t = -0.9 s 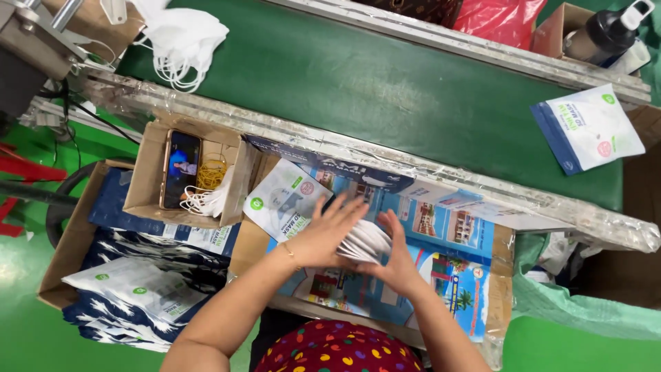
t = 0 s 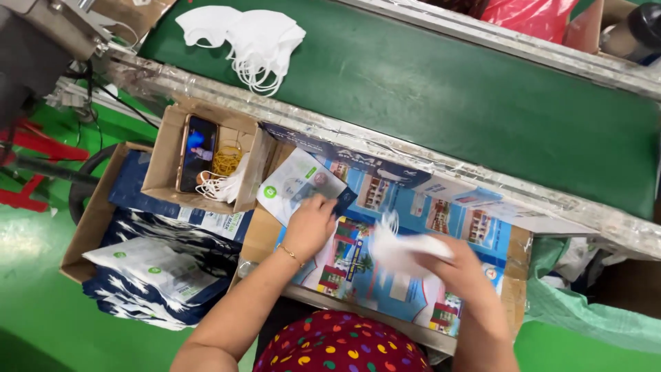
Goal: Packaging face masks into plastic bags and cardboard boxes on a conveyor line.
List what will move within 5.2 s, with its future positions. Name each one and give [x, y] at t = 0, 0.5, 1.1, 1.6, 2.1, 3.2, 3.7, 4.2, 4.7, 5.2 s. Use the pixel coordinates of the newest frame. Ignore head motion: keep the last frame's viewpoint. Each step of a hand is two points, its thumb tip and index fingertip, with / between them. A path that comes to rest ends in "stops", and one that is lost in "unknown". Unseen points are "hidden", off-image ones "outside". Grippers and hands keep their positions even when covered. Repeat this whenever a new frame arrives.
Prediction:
stack of white face masks: [405, 251] [477, 277] [363, 244] [380, 223] hidden hidden hidden hidden hidden hidden
white and navy mask bag: [302, 187] [301, 187] [326, 199] [330, 223] [348, 238] hidden hidden hidden hidden hidden
stack of white and navy mask bags: hidden hidden hidden hidden hidden hidden [154, 238] [167, 235] [201, 258] [357, 247]
left hand: [333, 224]/[338, 206] [330, 209]/[323, 207] [355, 236]/[351, 225] [361, 231]/[356, 217] [355, 215]/[351, 214] [193, 265]/[156, 267] [197, 258]/[164, 235] [208, 251]/[168, 235] [141, 259]/[118, 216] [356, 246]/[374, 245]
right hand: [424, 264]/[416, 249] [426, 234]/[424, 230] [366, 243]/[370, 231] [376, 245]/[372, 242] [373, 268]/[371, 236] unknown

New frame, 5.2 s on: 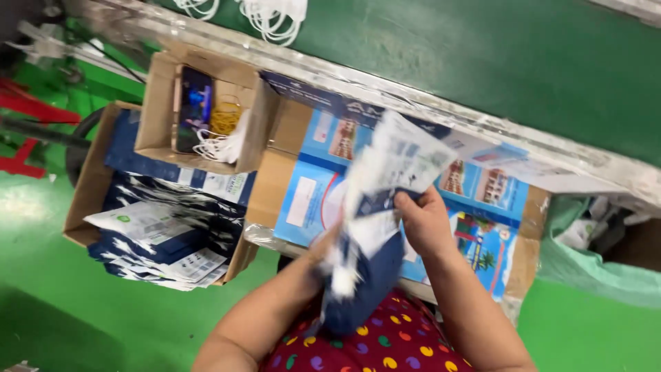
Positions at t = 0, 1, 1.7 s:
stack of white and navy mask bags: [376, 219] [399, 193] [384, 187]
left hand: [375, 218]/[393, 218] [355, 237]/[361, 188] [388, 256]/[370, 189]
right hand: [399, 195]/[398, 182] [421, 190]/[430, 171] [416, 197]/[424, 176]

